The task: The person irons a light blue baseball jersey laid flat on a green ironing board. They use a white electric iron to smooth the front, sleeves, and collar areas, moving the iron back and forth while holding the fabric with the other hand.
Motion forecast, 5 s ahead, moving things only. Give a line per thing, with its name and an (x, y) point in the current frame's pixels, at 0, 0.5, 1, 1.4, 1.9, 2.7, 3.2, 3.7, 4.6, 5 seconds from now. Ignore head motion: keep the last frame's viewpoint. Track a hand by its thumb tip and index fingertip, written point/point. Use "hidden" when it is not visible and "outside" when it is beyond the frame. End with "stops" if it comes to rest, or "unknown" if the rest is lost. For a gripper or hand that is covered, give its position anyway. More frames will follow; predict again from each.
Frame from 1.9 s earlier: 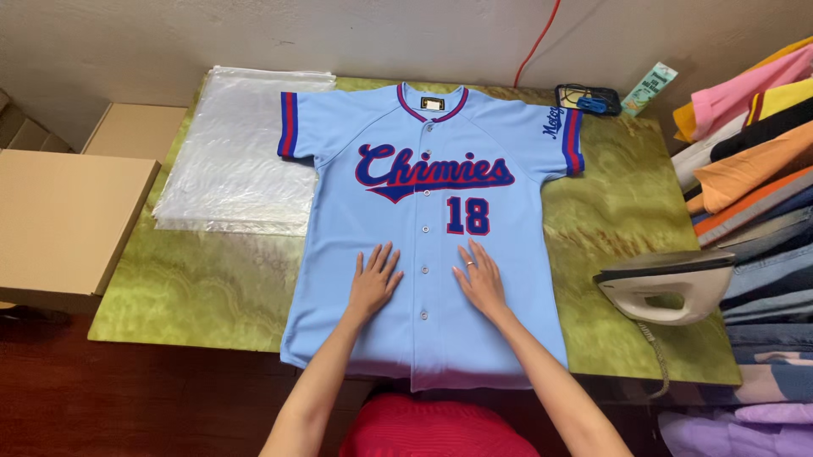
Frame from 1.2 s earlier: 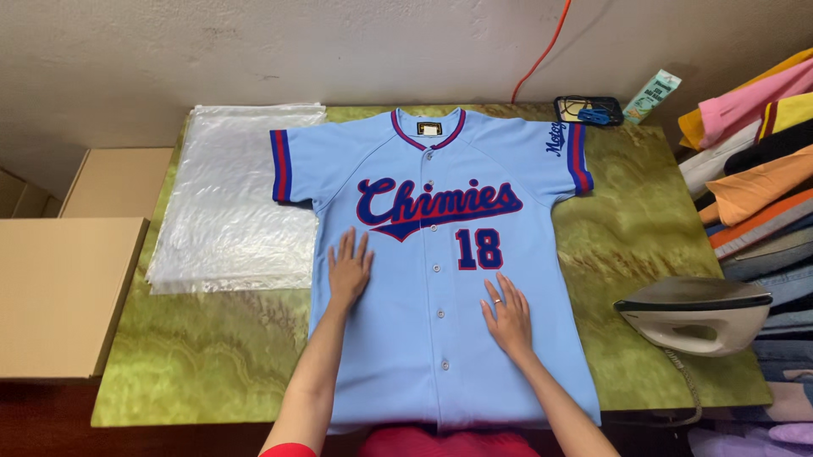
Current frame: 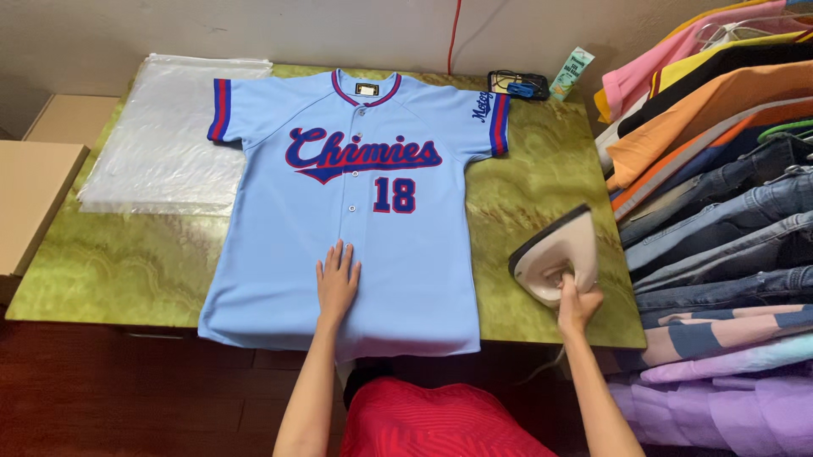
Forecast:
white electric iron: (556, 260) (433, 309) (371, 301) (432, 302) (366, 306) (397, 266) (403, 245) (415, 246) (436, 228) (375, 208)
left hand: (358, 264)/(351, 247) (355, 279)/(352, 260) (342, 282)/(342, 262) (341, 284)/(340, 264) (338, 286)/(338, 265) (350, 239)/(351, 222) (346, 225)/(347, 208) (349, 230)/(351, 211) (348, 230)/(351, 212) (356, 210)/(358, 194)
right hand: (563, 277)/(562, 286) (430, 277)/(432, 279) (380, 272)/(386, 259) (444, 277)/(459, 264) (370, 280)/(383, 264) (394, 247)/(404, 230) (403, 228)/(410, 216) (415, 226)/(424, 214) (446, 201)/(455, 195) (373, 187)/(380, 176)

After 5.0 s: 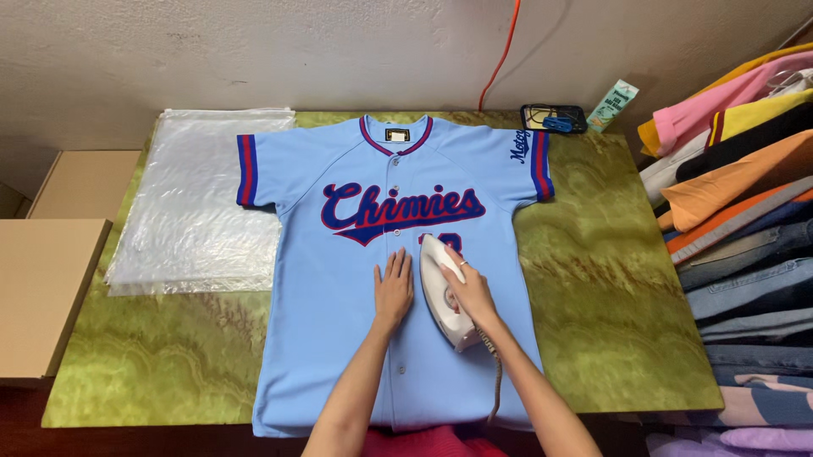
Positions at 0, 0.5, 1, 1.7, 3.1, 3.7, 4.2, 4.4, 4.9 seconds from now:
white electric iron: (448, 292) (435, 258) (437, 260) (436, 234) (493, 264) (463, 277) (493, 249) (493, 247) (496, 284)
left hand: (410, 275)/(410, 256) (410, 272)/(409, 253) (409, 272)/(409, 252) (407, 240)/(408, 222) (410, 243)/(411, 225) stops
right hand: (443, 267)/(445, 250) (433, 228)/(439, 216) (434, 233)/(439, 220) (436, 209)/(440, 201) (502, 235)/(509, 225) (467, 250)/(474, 240) (504, 219)/(511, 212) (502, 217)/(510, 209) (505, 255)/(512, 246)

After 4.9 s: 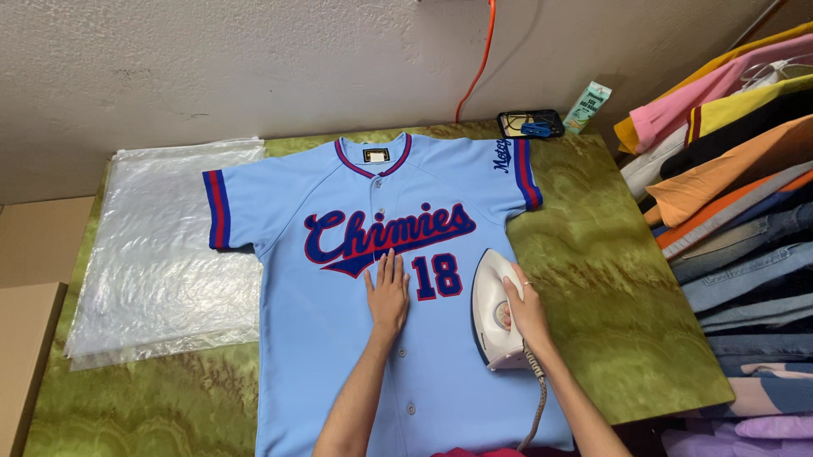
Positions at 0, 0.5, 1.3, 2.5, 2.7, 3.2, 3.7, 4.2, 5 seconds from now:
white electric iron: (499, 311) (460, 293) (498, 288) (419, 205) (417, 200) (423, 218) (419, 196) (460, 207) (439, 220)
left hand: (407, 275)/(401, 257) (406, 273)/(402, 255) (405, 274)/(401, 256) (398, 238)/(398, 221) (395, 219)/(390, 203) stops
right hand: (505, 281)/(510, 269) (454, 272)/(455, 253) (505, 257)/(512, 246) (415, 176)/(419, 168) (413, 169)/(418, 161) (418, 191)/(423, 182) (416, 166)/(423, 160) (455, 180)/(456, 173) (434, 195)/(434, 186)

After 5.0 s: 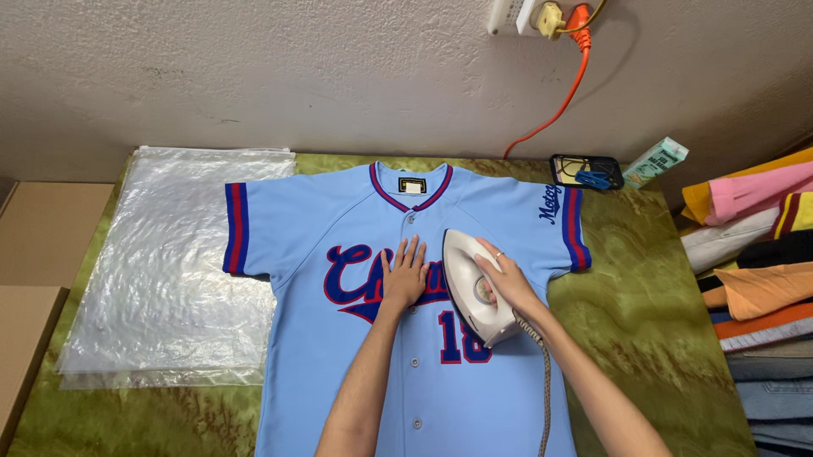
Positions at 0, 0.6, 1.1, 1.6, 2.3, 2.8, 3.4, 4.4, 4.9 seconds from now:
white electric iron: (479, 287) (459, 250) (467, 265) (473, 304) (467, 337) (480, 315) (515, 371) (516, 412) (515, 423)
left hand: (427, 264)/(424, 245) (427, 262)/(422, 242) (418, 258)/(414, 239) (416, 260)/(412, 240) (419, 310)/(415, 287) (429, 310)/(416, 284) (426, 325)/(420, 302) (424, 356)/(426, 329) (429, 355)/(426, 330)
right hand: (477, 259)/(477, 245) (458, 219)/(460, 208) (460, 241)/(455, 226) (469, 277)/(471, 261) (469, 308)/(474, 289) (483, 285)/(491, 267) (508, 338)/(517, 315) (509, 385)/(518, 356) (513, 394)/(516, 364)

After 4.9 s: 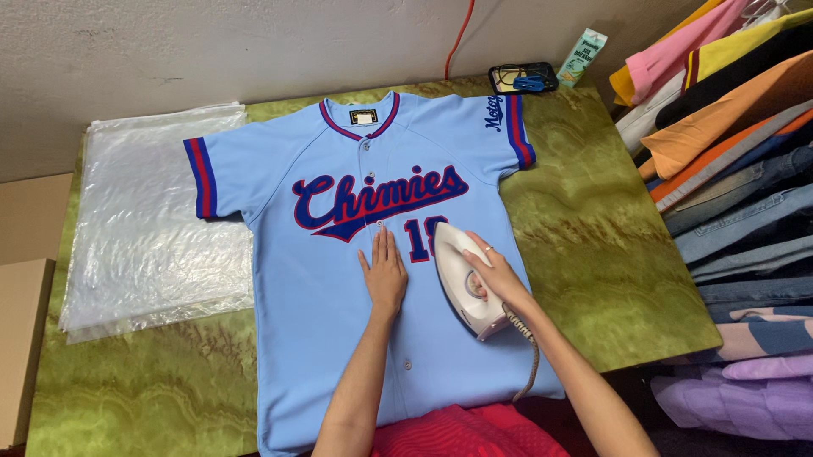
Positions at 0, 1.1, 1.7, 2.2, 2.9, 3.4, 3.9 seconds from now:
white electric iron: (471, 281) (425, 184) (415, 157) (414, 137) (422, 143) (418, 122) (417, 124)
left hand: (396, 254)/(391, 233) (398, 214)/(396, 196) (387, 163)/(384, 146) stops
right hand: (464, 255)/(467, 236) (416, 153)/(419, 145) (413, 125)/(419, 119) (411, 103)/(418, 97) (417, 109)/(425, 106) (412, 86)/(419, 82) (407, 91)/(412, 86)

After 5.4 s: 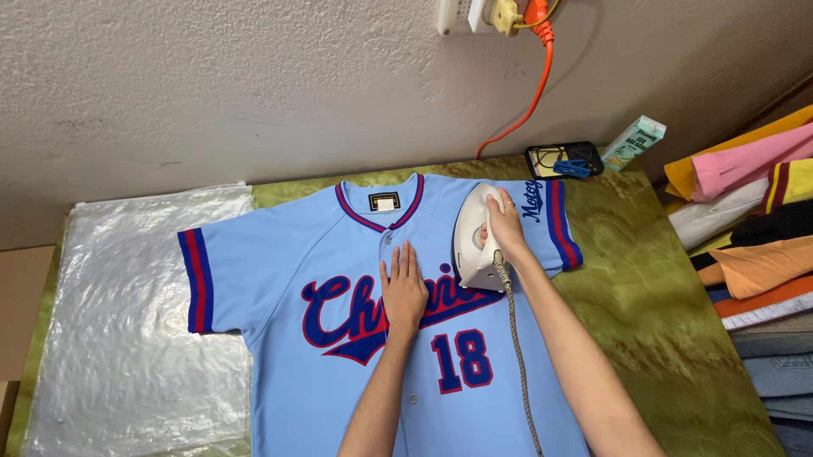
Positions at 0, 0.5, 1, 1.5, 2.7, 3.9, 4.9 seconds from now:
white electric iron: (480, 237) (473, 242) (492, 229) (519, 234) (496, 244) (589, 258) (523, 233)
left hand: (417, 271)/(413, 247) (414, 267)/(413, 247) (438, 218)/(438, 200) (441, 218)/(442, 200) (458, 241)/(456, 222) (468, 248)/(465, 229) (468, 245)/(466, 225)
right hand: (490, 197)/(499, 193) (466, 207)/(474, 197) (494, 192)/(500, 184) (512, 200)/(519, 191) (495, 209)/(500, 199) (589, 221)/(594, 212) (552, 200)/(565, 201)

